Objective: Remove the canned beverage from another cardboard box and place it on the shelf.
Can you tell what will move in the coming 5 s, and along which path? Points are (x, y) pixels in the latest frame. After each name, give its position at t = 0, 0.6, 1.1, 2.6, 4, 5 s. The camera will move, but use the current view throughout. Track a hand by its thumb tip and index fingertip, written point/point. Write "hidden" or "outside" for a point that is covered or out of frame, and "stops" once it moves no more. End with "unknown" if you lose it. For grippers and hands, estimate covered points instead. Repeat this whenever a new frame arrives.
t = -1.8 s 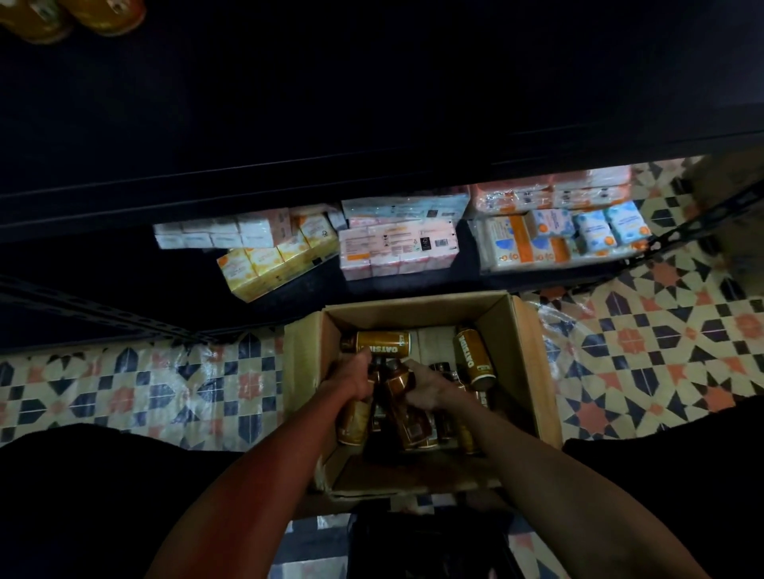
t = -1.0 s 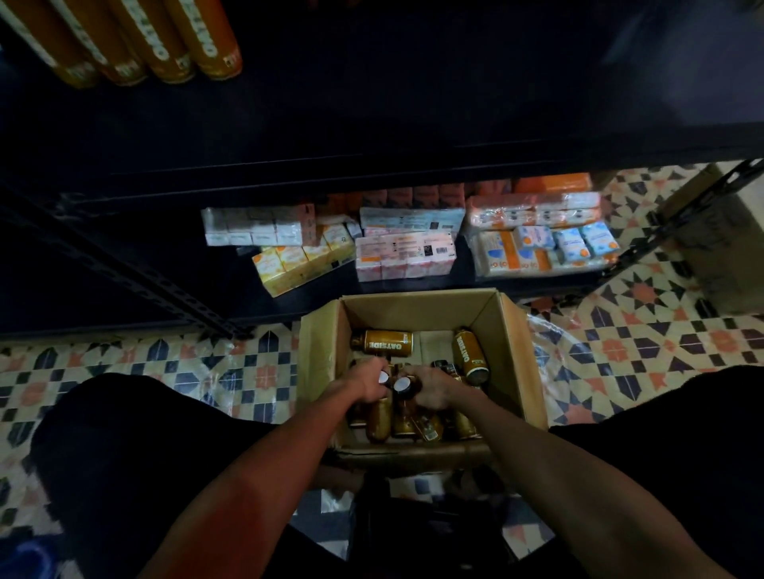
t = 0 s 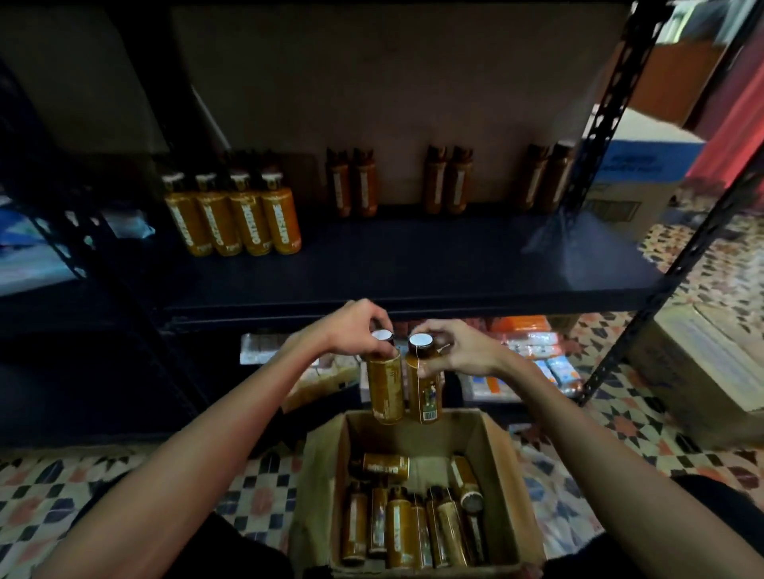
amber Oatside bottle: (384, 380) (376, 266) (369, 258) (370, 258) (369, 259) (323, 237)
amber Oatside bottle: (424, 380) (415, 269) (403, 255) (403, 259) (402, 256) (353, 234)
left hand: (398, 353)/(392, 336) (392, 216)/(383, 200) (387, 216)/(373, 191) (379, 216)/(387, 183) (372, 221)/(378, 198) (317, 200)/(321, 166)
right hand: (418, 376)/(410, 342) (409, 250)/(409, 209) (393, 237)/(398, 194) (399, 221)/(391, 197) (401, 211)/(387, 197) (339, 213)/(337, 177)

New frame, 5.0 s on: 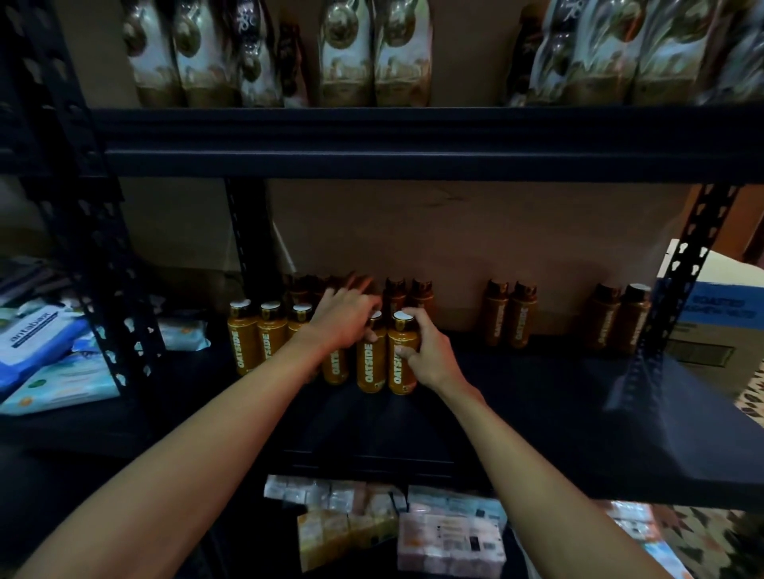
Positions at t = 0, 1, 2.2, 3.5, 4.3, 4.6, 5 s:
amber Oatside bottle: (371, 357) (365, 353) (361, 343) stops
amber Oatside bottle: (402, 356) (395, 352) (391, 338) stops
left hand: (375, 335)/(382, 301) (369, 331)/(372, 298) (459, 430)/(450, 388) outside outside outside outside
right hand: (396, 349)/(397, 314) (384, 350)/(394, 307) (468, 437)/(479, 391) outside outside outside outside

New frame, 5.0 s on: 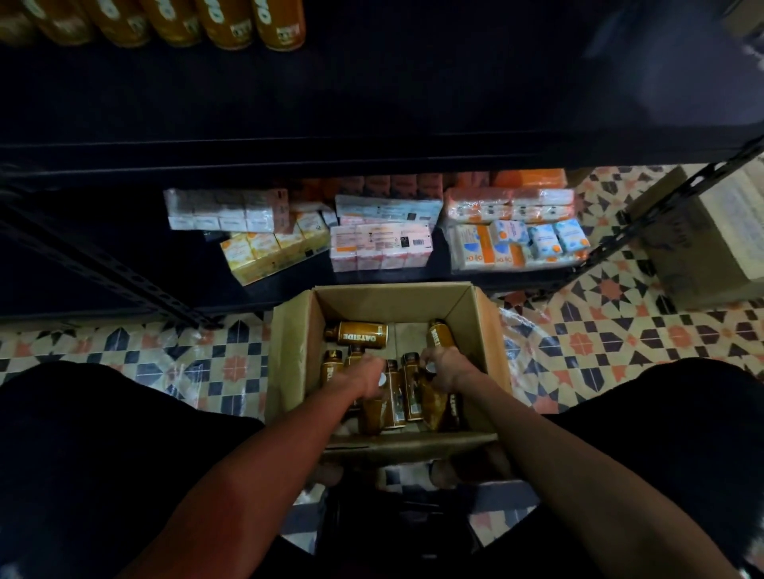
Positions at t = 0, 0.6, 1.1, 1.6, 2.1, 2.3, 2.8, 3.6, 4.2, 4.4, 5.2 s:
amber Oatside bottle: (374, 406) (363, 395) (364, 321) (362, 172) (370, 29) (360, 14) (366, 10) (365, 4) (366, 6) (365, 9) (364, 12)
amber Oatside bottle: (433, 399) (429, 402) (416, 317) (433, 172) (450, 23) (433, 21) (435, 17) (438, 3) (435, 10) (433, 21) (433, 11)
left hand: (386, 393)/(385, 369) (377, 376)/(374, 350) (374, 288)/(372, 276) (406, 104)/(378, 90) outside outside outside outside outside outside outside
right hand: (433, 381)/(420, 363) (432, 392)/(420, 376) (425, 307)/(406, 290) (444, 129)/(406, 80) outside outside outside outside outside outside outside

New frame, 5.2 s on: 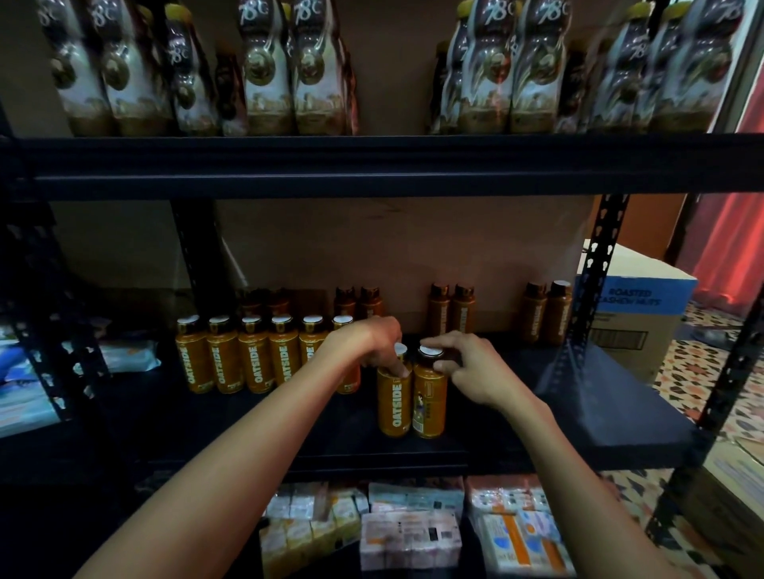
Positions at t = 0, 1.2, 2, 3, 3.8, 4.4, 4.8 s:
amber Oatside bottle: (394, 395) (380, 365) (375, 360) stops
amber Oatside bottle: (430, 394) (410, 365) (404, 358) stops
left hand: (406, 372)/(397, 346) (385, 344)/(386, 318) (382, 338)/(381, 314) (382, 336)/(379, 306) (391, 487)/(389, 450) outside outside
right hand: (434, 365)/(420, 340) (402, 341)/(410, 326) (398, 336)/(407, 321) (398, 340)/(421, 319) (405, 484)/(417, 446) outside outside

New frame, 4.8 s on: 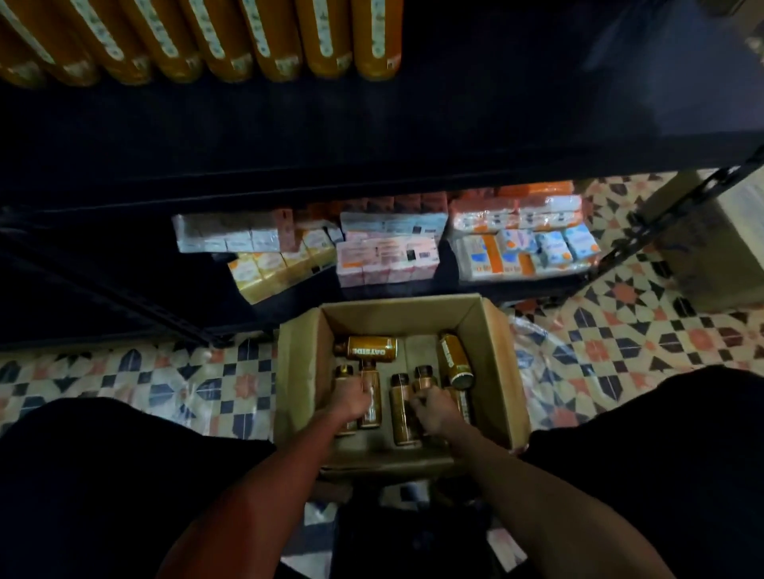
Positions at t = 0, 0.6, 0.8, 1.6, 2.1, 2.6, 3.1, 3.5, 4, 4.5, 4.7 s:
amber Oatside bottle: (345, 388) (348, 389) (350, 387) (358, 389) (362, 434) (383, 449) (379, 375) (352, 183) (332, 7) outside outside
amber Oatside bottle: (370, 396) (370, 388) (371, 390) (379, 394) (387, 425) (413, 409) (441, 332) (456, 158) outside (420, 9) outside
left hand: (366, 393)/(369, 400) (354, 390)/(359, 360) (349, 395)/(356, 360) (365, 399)/(362, 389) (364, 415)/(366, 393) (380, 380)/(378, 362) (392, 286)/(379, 244) (391, 98)/(371, 34) outside outside outside
right hand: (411, 401)/(410, 403) (372, 390)/(367, 359) (369, 389)/(364, 356) (381, 390)/(378, 376) (387, 415)/(382, 398) (407, 382)/(397, 355) (425, 282)/(423, 248) (427, 95)/(434, 27) outside outside outside

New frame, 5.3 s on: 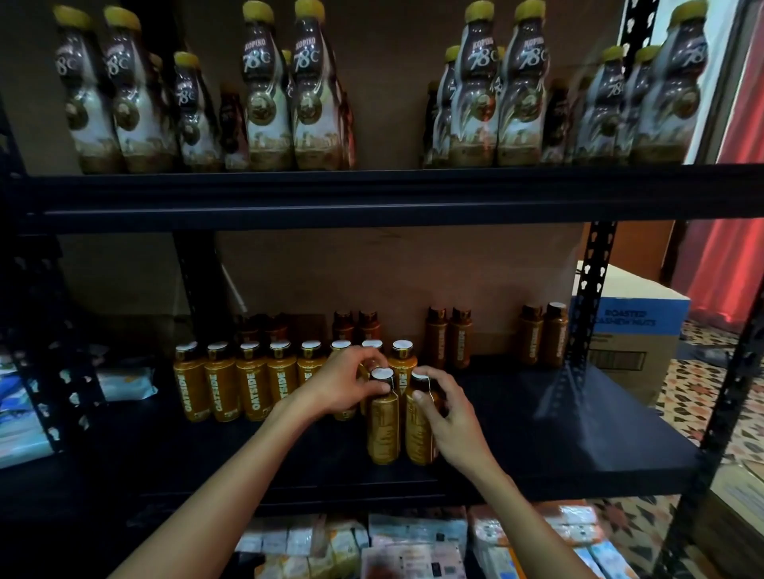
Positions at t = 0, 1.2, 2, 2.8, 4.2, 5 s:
amber Oatside bottle: (383, 419) (387, 420) (387, 420) (387, 421) (398, 419) (442, 393)
amber Oatside bottle: (420, 420) (422, 419) (422, 419) (422, 418) (432, 413) (471, 392)
left hand: (386, 385)/(393, 363) (395, 397)/(398, 363) (395, 399)/(399, 367) (394, 400)/(399, 368) (405, 396)/(407, 358) (450, 373)/(447, 345)
right hand: (415, 391)/(414, 371) (416, 384)/(414, 365) (408, 380)/(422, 373) (411, 382)/(413, 364) (418, 425)/(430, 388) (461, 415)/(478, 390)

